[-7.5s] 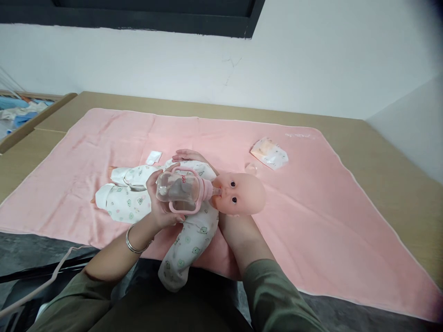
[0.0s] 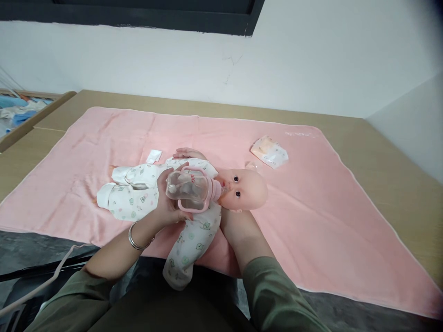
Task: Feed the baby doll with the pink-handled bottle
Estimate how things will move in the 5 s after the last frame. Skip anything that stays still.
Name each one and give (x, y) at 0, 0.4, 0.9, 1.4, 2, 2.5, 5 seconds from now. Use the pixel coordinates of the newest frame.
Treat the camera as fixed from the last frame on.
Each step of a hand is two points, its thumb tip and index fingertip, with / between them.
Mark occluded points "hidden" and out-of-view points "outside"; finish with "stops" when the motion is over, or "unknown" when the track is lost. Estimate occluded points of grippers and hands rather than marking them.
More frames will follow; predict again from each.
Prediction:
left hand: (192, 226)/(173, 170) (191, 219)/(169, 167) (193, 215)/(166, 167) (192, 214)/(169, 167) (188, 216)/(169, 167) (188, 217)/(172, 169) (198, 229)/(174, 181)

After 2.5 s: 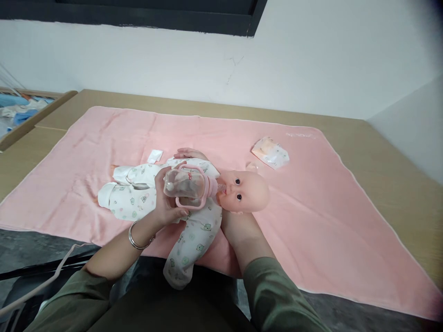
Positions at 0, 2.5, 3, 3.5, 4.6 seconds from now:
pink-handled baby bottle: (188, 186) (198, 193) (192, 187) (188, 187) (188, 187)
left hand: (189, 216)/(173, 169) (199, 229)/(176, 181) (191, 222)/(172, 172) (185, 219)/(166, 171) (189, 217)/(168, 170)
right hand: (231, 207)/(240, 213) (241, 212)/(244, 217) unknown

